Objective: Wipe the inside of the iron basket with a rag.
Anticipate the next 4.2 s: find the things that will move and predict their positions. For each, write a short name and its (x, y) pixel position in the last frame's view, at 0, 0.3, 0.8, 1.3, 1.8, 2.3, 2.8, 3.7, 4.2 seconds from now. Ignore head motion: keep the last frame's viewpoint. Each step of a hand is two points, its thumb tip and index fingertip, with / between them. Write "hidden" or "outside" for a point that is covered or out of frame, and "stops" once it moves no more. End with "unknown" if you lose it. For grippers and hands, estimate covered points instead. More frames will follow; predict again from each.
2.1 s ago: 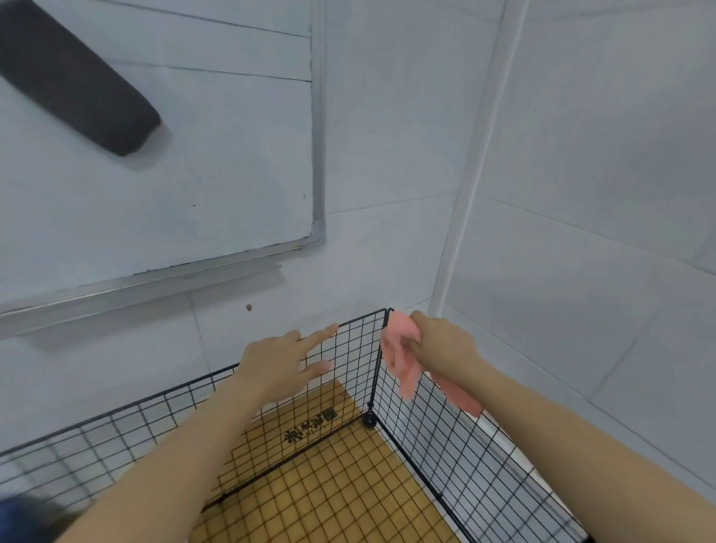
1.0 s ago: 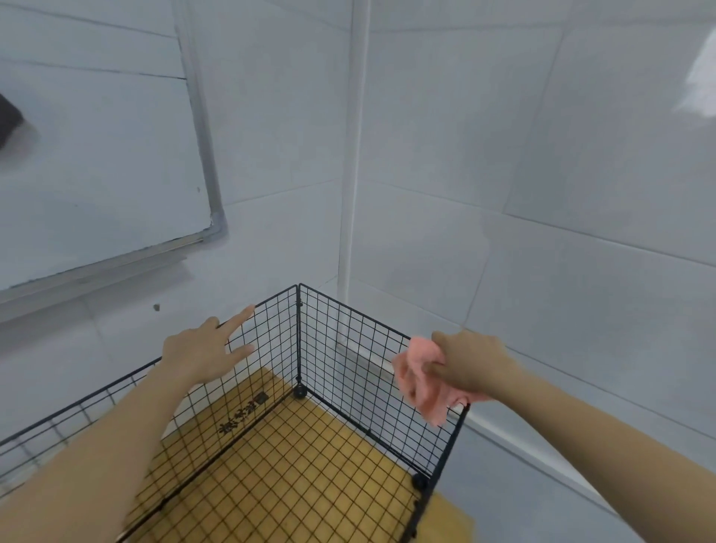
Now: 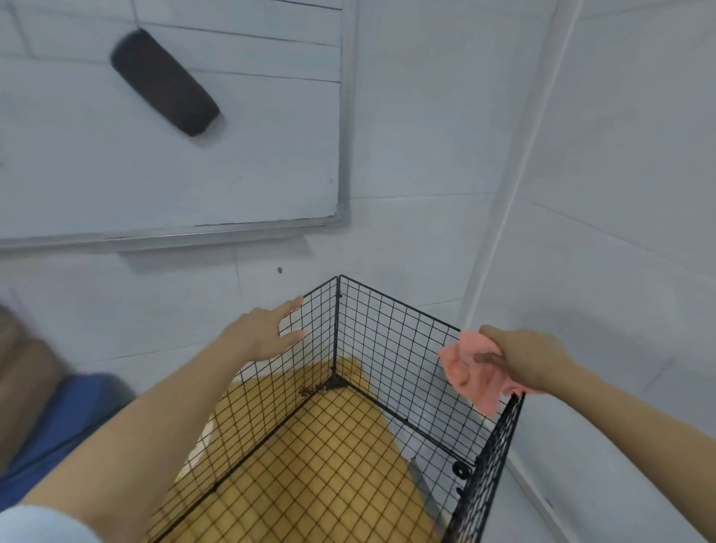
black wire basket: (330, 437) (298, 438) (207, 468) (234, 435) (227, 411) (239, 387) (250, 413) (254, 451) (270, 448)
pink rag: (475, 372) (436, 348) (318, 327) (318, 328) (331, 325) (303, 304) (316, 331) (333, 372) (341, 364)
left hand: (306, 328)/(302, 293) (261, 332)/(251, 296) (128, 374)/(101, 330) (264, 317)/(266, 281) (306, 307)/(316, 282) (278, 293)/(282, 266) (276, 302)/(276, 271) (234, 320)/(231, 276) (226, 333)/(212, 284)
right hand: (473, 347)/(490, 347) (427, 327)/(441, 325) (315, 305)/(316, 295) (311, 309)/(322, 286) (338, 317)/(345, 296) (307, 294)/(309, 272) (320, 313)/(325, 305) (348, 353)/(345, 343) (347, 339)/(344, 340)

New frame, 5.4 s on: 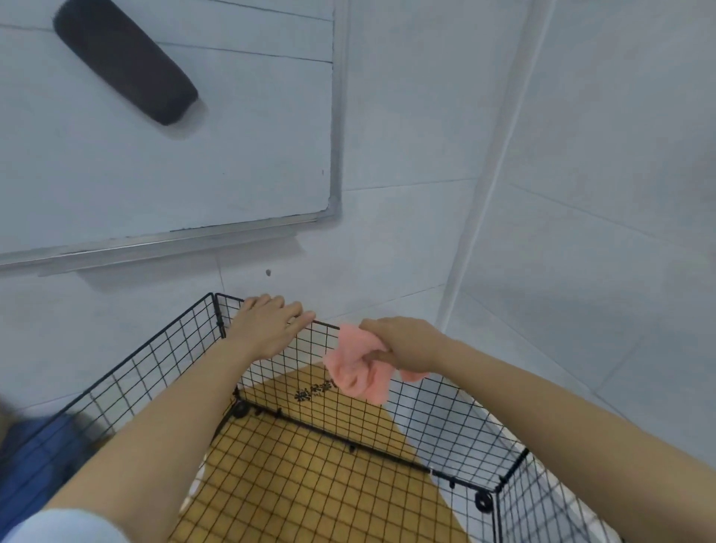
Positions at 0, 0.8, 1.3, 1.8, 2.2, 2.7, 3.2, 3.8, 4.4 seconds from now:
black wire basket: (319, 459) (348, 465) (338, 464) (315, 462) (288, 450) (298, 450) (275, 437) (278, 429) (301, 458)
pink rag: (360, 365) (473, 397) (424, 361) (383, 295) (309, 385) stops
left hand: (312, 313)/(300, 319) (311, 314)/(299, 319) (310, 313)/(299, 314) (314, 315)/(299, 325) (314, 315)/(299, 326) (257, 317)/(249, 293) (212, 340)/(195, 295) (200, 366)/(199, 294) (210, 396)/(214, 305)
right hand: (361, 350)/(365, 342) (495, 399)/(504, 378) (435, 353)/(445, 339) (371, 271)/(386, 257) (341, 289)/(346, 270) (336, 346)/(339, 332) (296, 340)/(288, 309) (304, 335)/(279, 310) (328, 361)/(307, 319)

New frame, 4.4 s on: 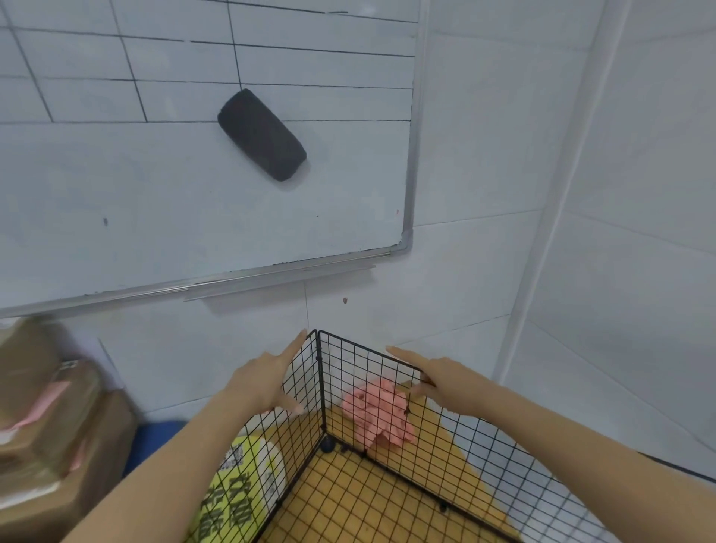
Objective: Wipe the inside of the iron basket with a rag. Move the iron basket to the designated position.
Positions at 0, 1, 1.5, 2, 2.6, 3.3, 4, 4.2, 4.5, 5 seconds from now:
black wire basket: (386, 476) (393, 498) outside outside outside hidden hidden hidden hidden hidden
left hand: (302, 411)/(305, 328) (302, 434)/(313, 340) (378, 429)/(400, 326) (485, 462)/(510, 341) outside/(278, 437) unknown
right hand: (407, 384)/(387, 344) (418, 415)/(396, 356) (528, 432)/(508, 365) (706, 502)/(672, 406) outside/(469, 423) unknown

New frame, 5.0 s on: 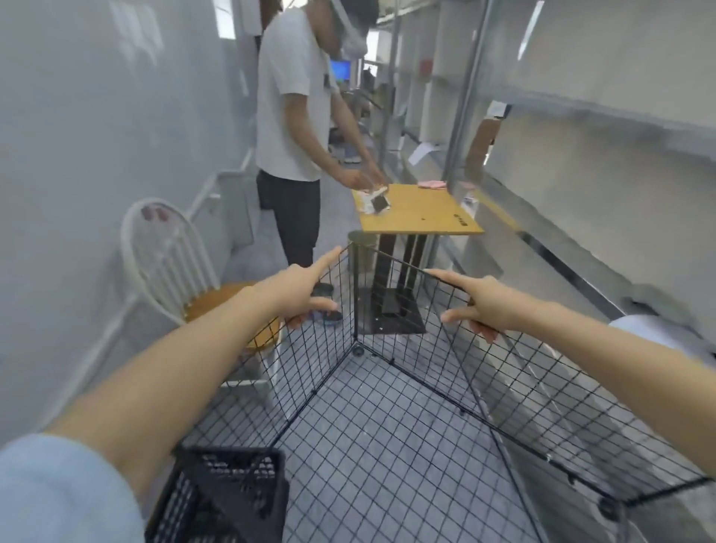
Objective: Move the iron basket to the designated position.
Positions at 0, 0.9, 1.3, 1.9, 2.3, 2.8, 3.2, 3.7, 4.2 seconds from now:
black wire basket: (408, 409) (242, 421) (210, 444) (165, 507) (164, 518) (165, 532) (158, 539) outside outside
left hand: (337, 305)/(342, 243) (84, 401)/(41, 344) (44, 471)/outside outside outside outside outside outside outside
right hand: (440, 318)/(426, 269) (196, 341)/(160, 309) (143, 381)/(101, 360) (96, 468)/(42, 471) (89, 500)/(35, 516) outside outside outside outside

